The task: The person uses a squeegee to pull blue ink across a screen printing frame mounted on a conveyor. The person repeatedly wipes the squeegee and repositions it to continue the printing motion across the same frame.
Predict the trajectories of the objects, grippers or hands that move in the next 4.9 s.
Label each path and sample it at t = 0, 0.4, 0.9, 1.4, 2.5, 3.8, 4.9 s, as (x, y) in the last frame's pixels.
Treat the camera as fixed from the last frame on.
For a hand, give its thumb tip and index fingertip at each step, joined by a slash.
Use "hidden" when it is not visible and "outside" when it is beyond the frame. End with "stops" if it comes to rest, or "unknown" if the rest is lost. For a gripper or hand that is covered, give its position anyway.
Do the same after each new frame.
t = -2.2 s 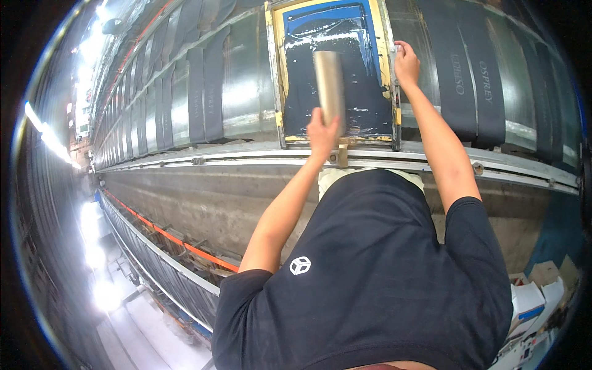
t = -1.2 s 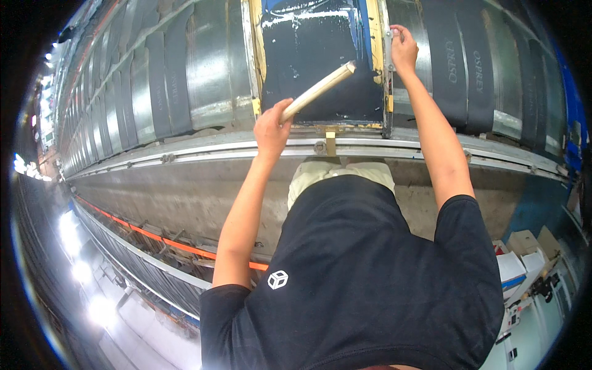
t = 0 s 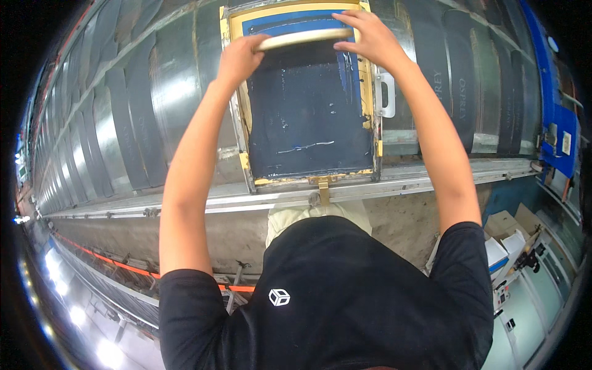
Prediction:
wooden squeegee: (303, 39) (307, 48) (315, 162) (309, 180) (316, 112) (317, 150) (313, 146)
screen printing frame with blue mesh: (305, 95) (305, 95) (305, 95) (300, 90) (300, 86) (296, 80) (297, 79)
left hand: (260, 53)/(267, 36) (269, 57)/(279, 45) (277, 173)/(290, 158) (279, 190)/(293, 177) (329, 140)/(324, 133) (287, 167)/(297, 151) (278, 163)/(292, 147)
right hand: (338, 36)/(336, 16) (342, 54)/(339, 43) (343, 166)/(343, 148) (375, 58)/(375, 53) (385, 54)/(383, 46) (383, 57)/(383, 50) (386, 61)/(384, 54)

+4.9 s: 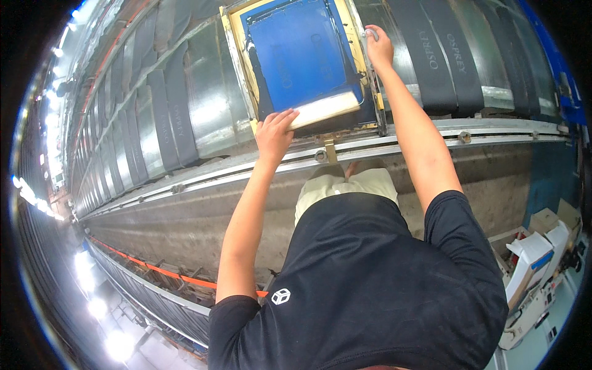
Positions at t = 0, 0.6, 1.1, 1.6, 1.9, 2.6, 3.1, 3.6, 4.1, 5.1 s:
wooden squeegee: (316, 111) (312, 132) (275, 136) (310, 79) (347, 83) (266, 80) (257, 100) (336, 79) (253, 100) (254, 99)
screen printing frame with blue mesh: (298, 60) (299, 64) (305, 76) (306, 74) (301, 70) (300, 74) (304, 73) (300, 73) (300, 69) (300, 66)
left hand: (287, 130)/(297, 112) (280, 151)/(291, 132) (263, 158)/(259, 147) (334, 107)/(327, 103) (358, 112)/(352, 106) (262, 108)/(255, 96) (272, 123)/(266, 120) (345, 109)/(338, 104) (263, 125)/(255, 119) (270, 124)/(264, 120)

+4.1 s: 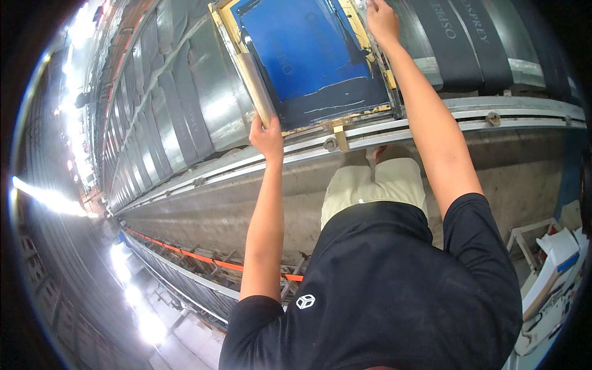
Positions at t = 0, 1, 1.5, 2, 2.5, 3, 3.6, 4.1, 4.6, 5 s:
wooden squeegee: (257, 90) (257, 89) (327, 50) (317, 69) (280, 78) (328, 67) (273, 81) (322, 70) (256, 88) (312, 56)
left hand: (271, 114)/(262, 109) (277, 113)/(271, 109) (349, 74)/(342, 68) (337, 94)/(329, 87) (298, 102)/(290, 96) (344, 92)/(337, 87) (290, 105)/(280, 98) (336, 95)/(330, 91) (270, 115)/(260, 107) (332, 79)/(323, 72)

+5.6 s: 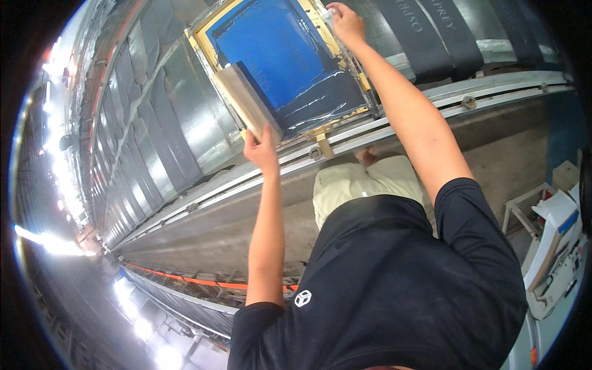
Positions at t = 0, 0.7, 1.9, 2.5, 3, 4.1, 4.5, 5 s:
wooden squeegee: (248, 103) (375, 93) (403, 63) (420, 62) (411, 60) (395, 67) (410, 68) (420, 69)
screen printing frame with blue mesh: (279, 59) (322, 34) (374, 25) (378, 32) (375, 26) stops
left hand: (267, 125)/(261, 122) (352, 126)/(356, 100) (392, 93)/(392, 72) (400, 79)/(408, 63) (391, 81)/(397, 64) (374, 91)/(378, 72) (389, 90)/(394, 71) (395, 81)/(404, 67)
right hand: (333, 9)/(329, 6) outside (428, 0)/outside stops

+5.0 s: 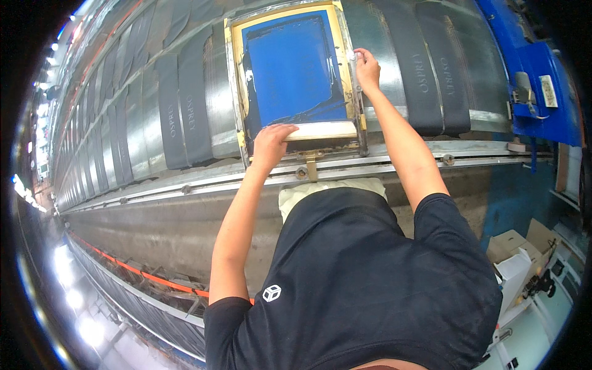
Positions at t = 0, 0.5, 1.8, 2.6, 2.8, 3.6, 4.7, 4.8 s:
wooden squeegee: (313, 131) (289, 130) (294, 43) (296, 66) (290, 35) (303, 138) (300, 105) (302, 128)
left hand: (281, 140)/(293, 128) (263, 150)/(268, 133) (266, 54)/(276, 43) (265, 79)/(272, 65) (267, 49)/(270, 39) (275, 150)/(278, 137) (266, 116)/(277, 103) (268, 139)/(279, 125)
right hand: (358, 53)/(355, 52) (359, 53)/(356, 51) (324, 45)/(320, 35) (328, 64)/(321, 55) (320, 36)/(319, 29) (336, 136)/(330, 126) (338, 106)/(327, 93) (339, 129)/(329, 114)

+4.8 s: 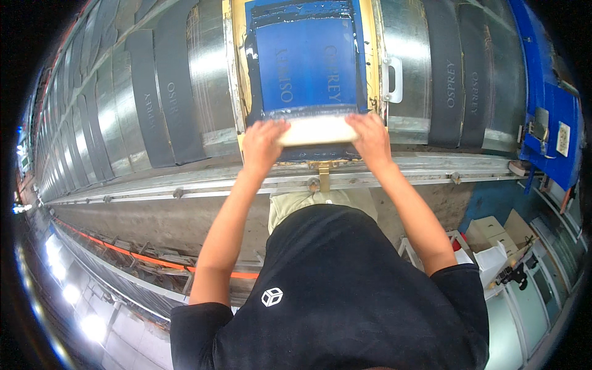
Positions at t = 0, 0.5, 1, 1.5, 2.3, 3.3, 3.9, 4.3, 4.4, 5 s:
wooden squeegee: (315, 129) (310, 54) (312, 9) (314, 144) (310, 122) (315, 150) (315, 143) (399, 139) (430, 142) (468, 141)
screen printing frame with blue mesh: (307, 70) (307, 70) (307, 70) (307, 70) (307, 70) (307, 70) (310, 69) (394, 64) (419, 68) (451, 77)
left hand: (273, 139)/(287, 124) (264, 65)/(279, 50) (270, 20)/(272, 8) (273, 146)/(286, 136) (280, 128)/(281, 115) (276, 156)/(286, 144) (277, 157)/(286, 142) (361, 155)/(376, 137) (394, 156)/(410, 138) (445, 149)/(453, 135)
right hand: (357, 134)/(349, 118) (351, 59)/(345, 44) (344, 13)/(345, 3) (354, 146)/(348, 134) (340, 121)/(344, 109) (353, 159)/(349, 141) (387, 50)/(386, 47) (460, 51)/(456, 47) (480, 58)/(476, 54) (501, 82)/(497, 78)

